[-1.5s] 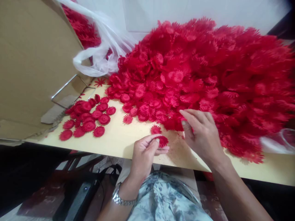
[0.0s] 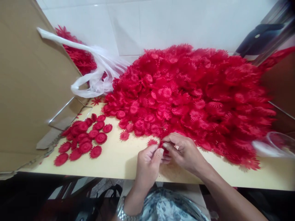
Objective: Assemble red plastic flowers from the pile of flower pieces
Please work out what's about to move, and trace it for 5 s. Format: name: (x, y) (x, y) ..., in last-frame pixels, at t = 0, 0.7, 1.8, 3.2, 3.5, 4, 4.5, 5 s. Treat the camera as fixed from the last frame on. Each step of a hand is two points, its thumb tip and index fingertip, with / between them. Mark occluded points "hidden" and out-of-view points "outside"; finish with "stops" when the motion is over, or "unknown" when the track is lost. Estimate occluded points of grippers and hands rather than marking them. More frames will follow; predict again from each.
stack of red plastic flower pieces: (164, 148) (162, 146) (162, 155) (160, 156) (160, 159) (161, 154) (161, 159) (159, 164)
left hand: (165, 148)/(167, 154) (159, 145)/(166, 150) (161, 153)/(162, 161) (159, 154)/(161, 165) (158, 154)/(159, 166) (159, 155)/(166, 155) (162, 155)/(162, 157) (154, 152)/(153, 167)
right hand: (165, 142)/(162, 147) (160, 147)/(162, 148) (183, 132)/(174, 131) (164, 151)/(161, 155) (176, 137)/(172, 140) (159, 154)/(163, 158) (161, 152)/(166, 162) (160, 156)/(163, 166)

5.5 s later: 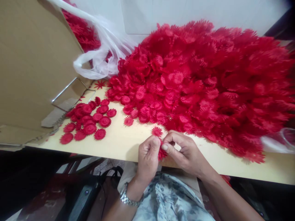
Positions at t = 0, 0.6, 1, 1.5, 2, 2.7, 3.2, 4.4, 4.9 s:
stack of red plastic flower pieces: (162, 151) (162, 149) (165, 144) (161, 143) (160, 148) (155, 148) (156, 143) (160, 134) (160, 136)
left hand: (158, 138)/(159, 154) (160, 143)/(161, 151) (161, 143)/(162, 146) (164, 145)/(165, 143) (157, 141)/(158, 149) (155, 133)/(154, 147) (159, 127)/(159, 133) (171, 128)/(170, 131) (175, 133)/(177, 134)
right hand: (163, 145)/(166, 151) (173, 139)/(171, 146) (185, 120)/(181, 121) (164, 142)/(167, 149) (165, 148)/(163, 148) (196, 115)/(194, 109) (180, 118)/(175, 121) (176, 127)/(183, 139) (173, 131)/(187, 142)

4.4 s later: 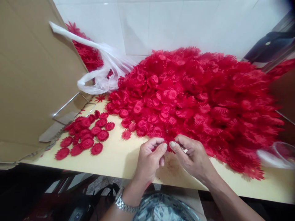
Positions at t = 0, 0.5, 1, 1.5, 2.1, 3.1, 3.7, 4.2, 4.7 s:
stack of red plastic flower pieces: (157, 149) (157, 152) (151, 153) (147, 152) hidden (159, 155) (167, 155) (166, 160) (163, 162)
left hand: (167, 143)/(167, 146) (171, 149)/(172, 150) (165, 151)/(163, 152) (156, 146)/(151, 148) (149, 142)/(153, 138) (153, 138)/(164, 137) (173, 158)/(171, 153) (164, 154)/(162, 167) (159, 155)/(159, 165)
right hand: (172, 142)/(179, 155) (169, 147)/(183, 158) (171, 153)/(179, 164) (173, 154)/(183, 168) (183, 135)/(180, 131) (164, 157)/(167, 143) (172, 154)/(174, 160) (171, 162)/(171, 159) (177, 156)/(179, 160)

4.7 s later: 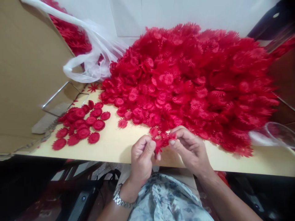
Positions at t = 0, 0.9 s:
stack of red plastic flower pieces: (158, 145) (159, 138)
left hand: (154, 139)/(154, 149) (151, 133)/(156, 138)
right hand: (172, 139)/(173, 143) (160, 137)/(163, 143)

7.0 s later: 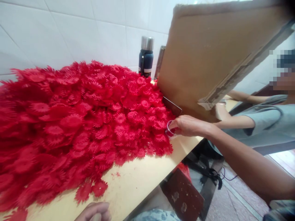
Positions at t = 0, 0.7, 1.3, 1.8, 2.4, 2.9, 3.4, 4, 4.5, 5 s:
stack of red plastic flower pieces: (174, 130) (165, 135) (66, 220) outside outside hidden hidden hidden hidden hidden
right hand: (175, 131)/(173, 136) (169, 131)/(161, 132) (99, 188)/(103, 193) (101, 196)/(101, 193) (93, 187)/(90, 185) unknown

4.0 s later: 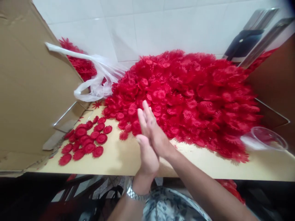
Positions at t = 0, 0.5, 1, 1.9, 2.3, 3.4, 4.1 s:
right hand: (146, 126)/(141, 106) (141, 135)/(135, 109) (148, 125)/(144, 104) (162, 111)/(148, 102) (138, 114)/(132, 102) (145, 116)/(146, 93) (176, 115)/(166, 108)

